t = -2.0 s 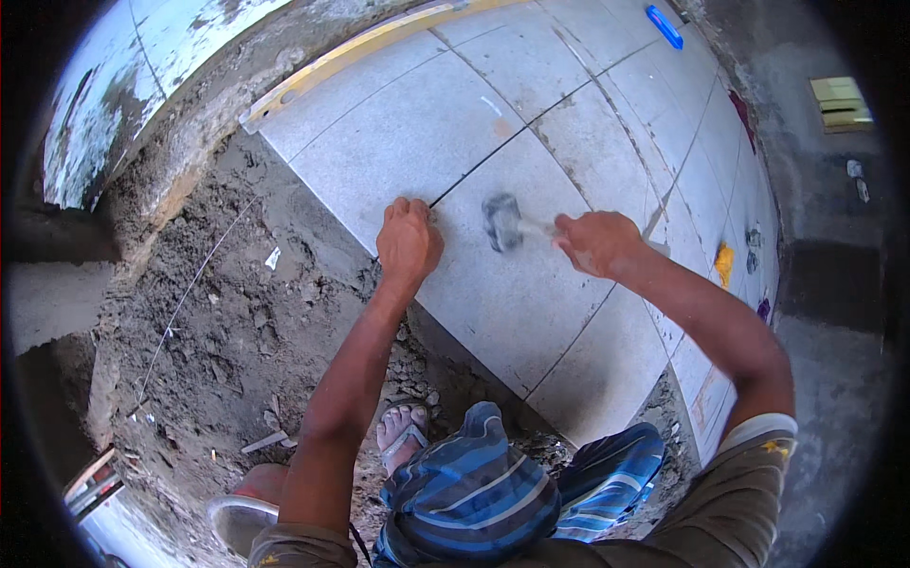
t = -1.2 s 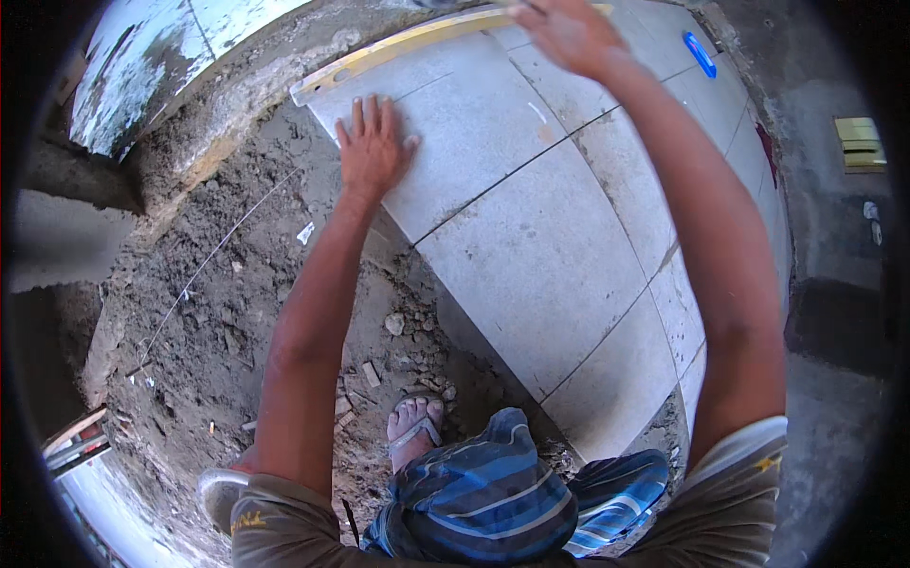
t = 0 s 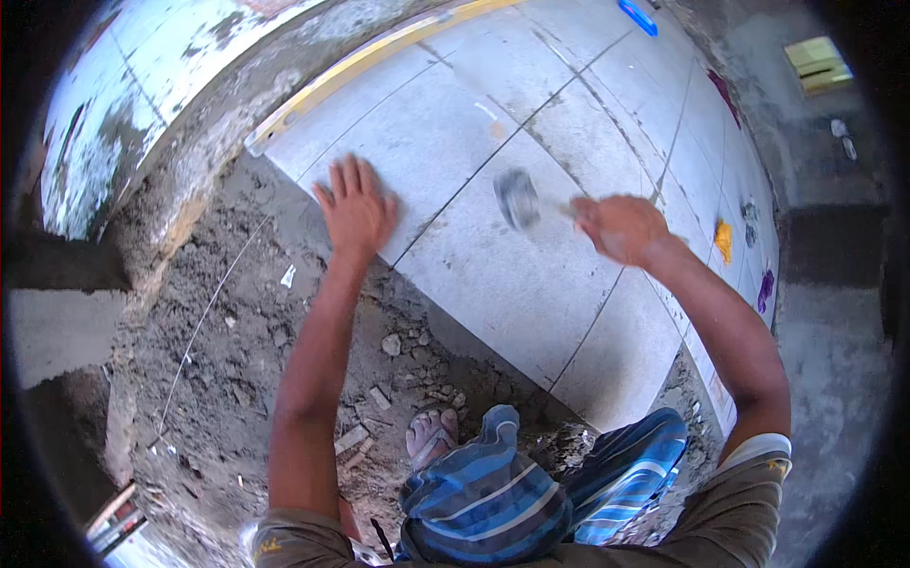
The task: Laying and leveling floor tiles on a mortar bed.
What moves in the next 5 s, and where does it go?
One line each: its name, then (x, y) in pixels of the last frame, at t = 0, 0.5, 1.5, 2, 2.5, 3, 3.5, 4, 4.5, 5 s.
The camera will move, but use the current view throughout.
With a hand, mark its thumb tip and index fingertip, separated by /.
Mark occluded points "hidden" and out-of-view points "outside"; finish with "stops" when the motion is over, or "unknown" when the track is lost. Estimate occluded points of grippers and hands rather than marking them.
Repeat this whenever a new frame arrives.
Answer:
rubber mallet with wooden handle: (543, 207) (553, 271) (538, 266) (568, 277) (573, 284) (615, 317) (588, 309) (638, 379) (599, 414) (611, 412)
left hand: (398, 195)/(368, 162) (449, 226)/(437, 216) (459, 235)/(448, 215) (465, 234)/(458, 208) (465, 233)/(459, 199) (457, 229)/(455, 192) unknown
right hand: (578, 217)/(581, 207) (580, 279)/(575, 267) (574, 294)/(570, 276) (596, 312)/(596, 292) (592, 321)/(594, 298) (637, 351)/(637, 330) (602, 342)/(603, 326) (640, 407)/(644, 408) (601, 433)/(608, 427) (612, 435)/(613, 434)

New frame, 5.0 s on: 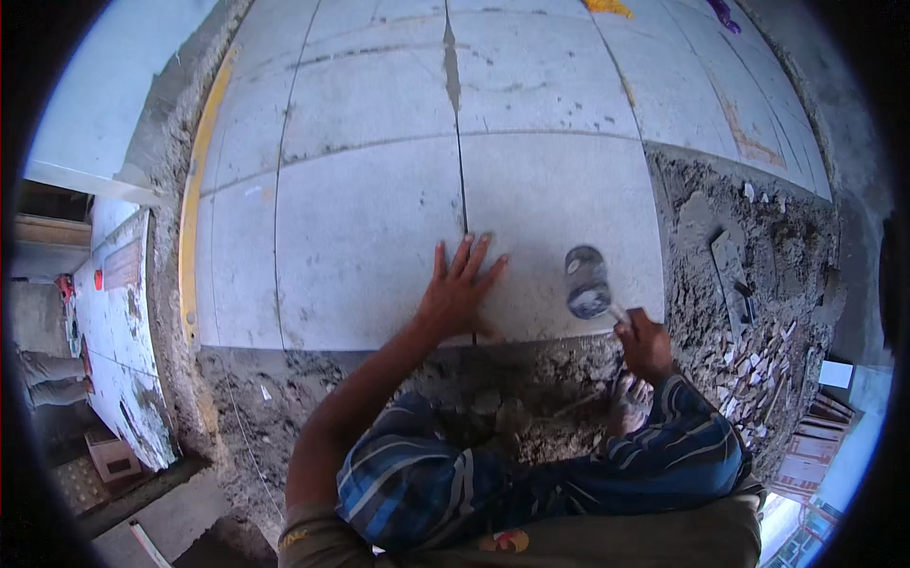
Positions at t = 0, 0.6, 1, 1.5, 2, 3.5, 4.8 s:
rubber mallet with wooden handle: (603, 300) (615, 309) (663, 264) (607, 281) (625, 274) (654, 308) (578, 330)
left hand: (492, 337)/(505, 257) (483, 336)/(502, 255) (517, 323)/(521, 240) unknown
right hand: (620, 327)/(627, 320) (626, 336)/(628, 329) (667, 306)/(649, 317) (628, 308)/(631, 310) (633, 309)/(639, 310) (645, 338)/(641, 329) (606, 355)/(612, 345)

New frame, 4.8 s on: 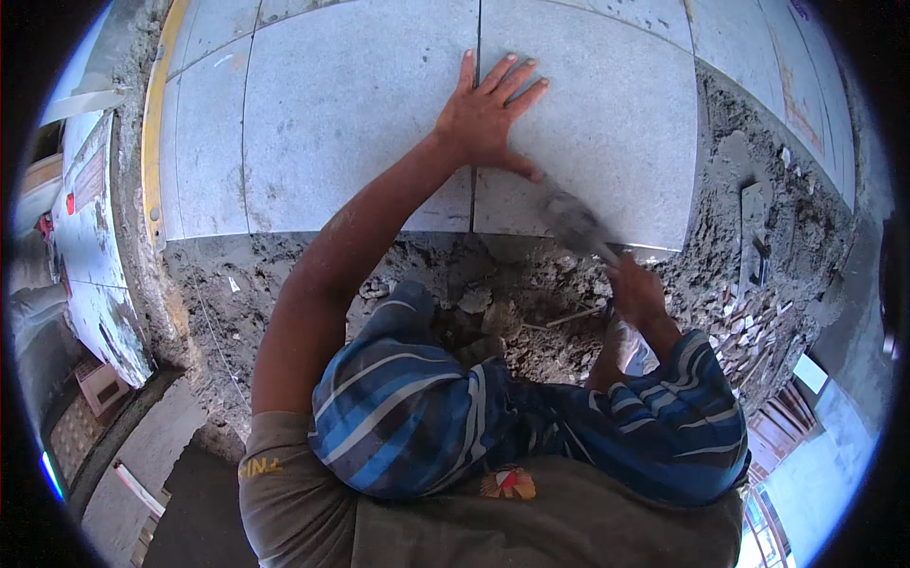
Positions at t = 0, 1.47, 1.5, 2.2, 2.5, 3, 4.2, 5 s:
rubber mallet with wooden handle: (589, 236) (689, 160) (700, 162) (637, 116) (689, 159) (668, 141) (650, 221) (619, 205)
left hand: (531, 176)/(543, 84) (545, 175)/(545, 88) (549, 172)/(548, 85) (561, 166)/(556, 77) (577, 177)/(580, 90) (578, 177)/(585, 94) (576, 198)/(592, 112) (549, 150)/(537, 85)
right hand: (615, 271)/(623, 262) (676, 210)/(676, 214) (682, 209)/(680, 213) (647, 164)/(657, 171) (679, 200)/(680, 206) (661, 178)/(668, 188) (651, 259)/(657, 260) (620, 242)/(632, 239)

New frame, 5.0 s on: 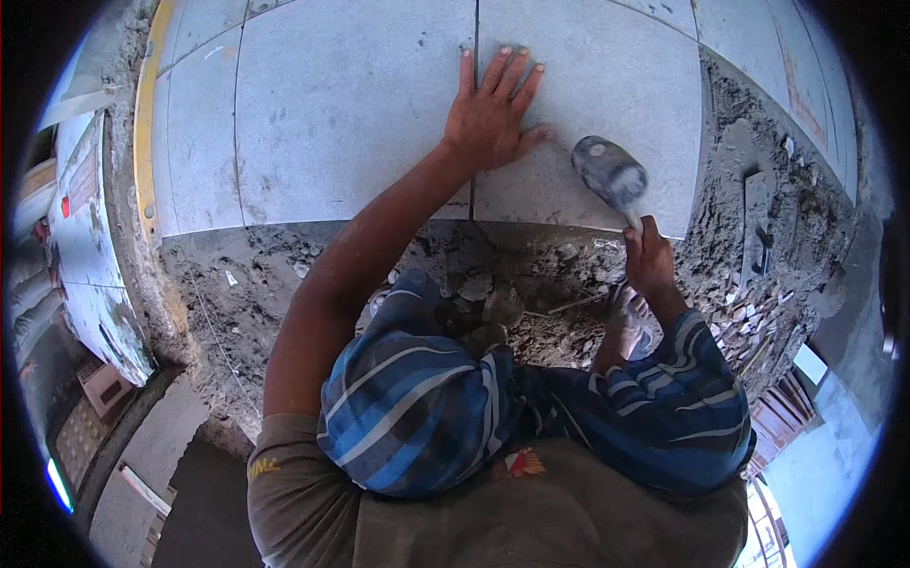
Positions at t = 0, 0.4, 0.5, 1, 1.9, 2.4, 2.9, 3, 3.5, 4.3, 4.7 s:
rubber mallet with wooden handle: (621, 192) (643, 158) (637, 148) (626, 138) (661, 109) (649, 101) (648, 100) (645, 103) (646, 101) (565, 55) (572, 49)
left hand: (550, 135)/(538, 69) (550, 135)/(542, 69) (546, 134)/(543, 67) (471, 206)/(513, 152) (482, 229)/(504, 178) (472, 227)/(495, 178) stops
right hand: (623, 228)/(635, 225) (645, 209)/(649, 211) (643, 201)/(652, 193) (627, 180)/(620, 188) (668, 143)/(645, 168) (656, 134)/(639, 162) (653, 137)/(638, 164) (650, 138)/(636, 165) (648, 141)/(637, 166) (580, 98)/(593, 107) (587, 97)/(602, 105)

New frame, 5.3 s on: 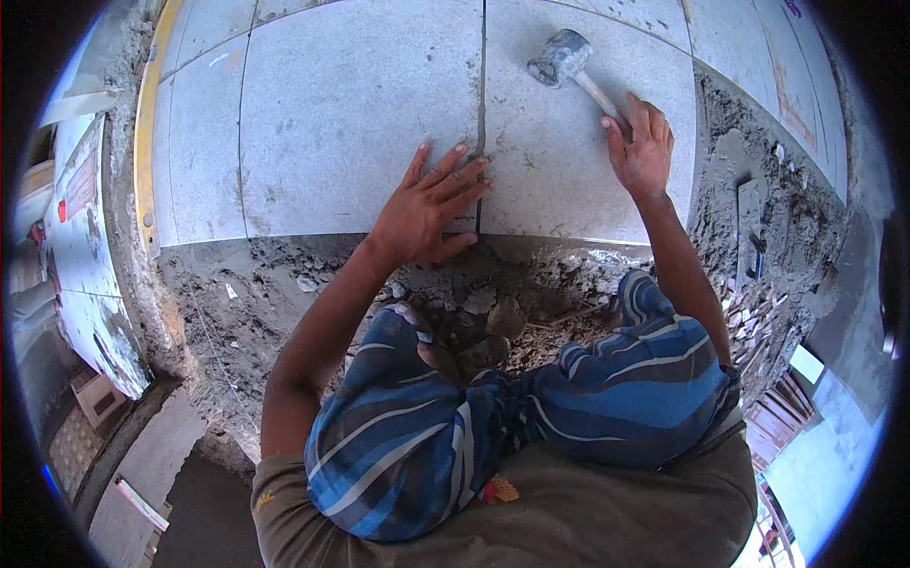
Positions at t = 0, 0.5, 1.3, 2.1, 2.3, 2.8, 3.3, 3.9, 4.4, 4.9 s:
left hand: (469, 236)/(489, 185) (474, 236)/(487, 191) (475, 234)/(486, 191) (475, 237)/(485, 194) (476, 237)/(483, 196) (473, 236)/(478, 194) (476, 237)/(484, 191) (467, 223)/(468, 173) (481, 235)/(487, 192) (481, 237)/(486, 195)
right hand: (606, 123)/(628, 99) (589, 130)/(624, 103) (538, 168)/(555, 122) (508, 175)/(518, 123) (506, 175)/(515, 123) (500, 176)/(510, 125) (506, 177)/(516, 127) (537, 165)/(549, 122) (538, 168)/(553, 123) (544, 168)/(560, 123)

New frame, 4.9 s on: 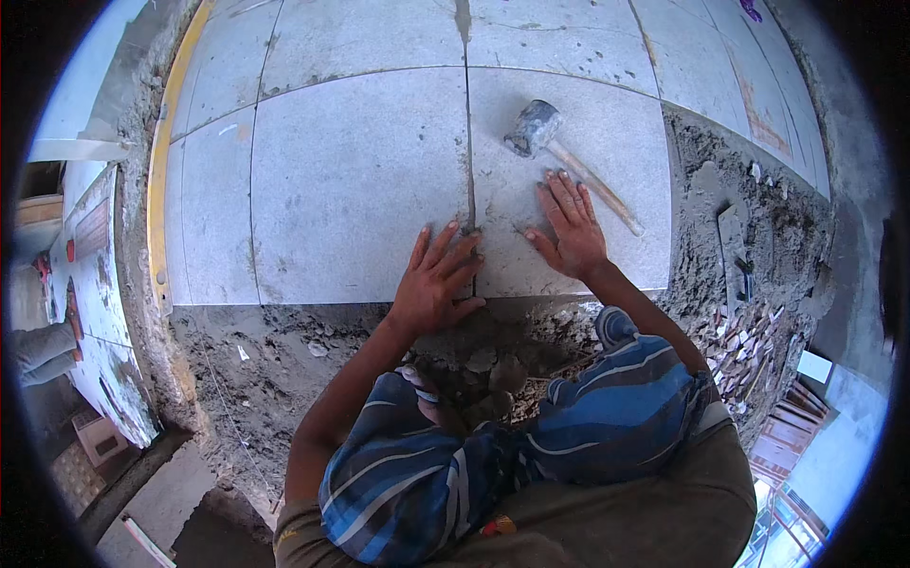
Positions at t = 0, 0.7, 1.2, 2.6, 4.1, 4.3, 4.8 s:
flat rectangular trowel with dark handle: (734, 258) (734, 258) (734, 258) (734, 258) (749, 213) (734, 232) (771, 243)
left hand: (478, 301)/(480, 262) (471, 300)/(474, 263) (456, 307)/(441, 248) outside (740, 417)/(744, 381) (751, 420)/(745, 386) (730, 425)/(730, 389)
right hand: (531, 232)/(542, 188) (613, 169)/(629, 155) (631, 199)/(643, 173) (821, 492)/(821, 486) (759, 206)/(747, 219) (749, 224)/(741, 222) (780, 237)/(771, 245)

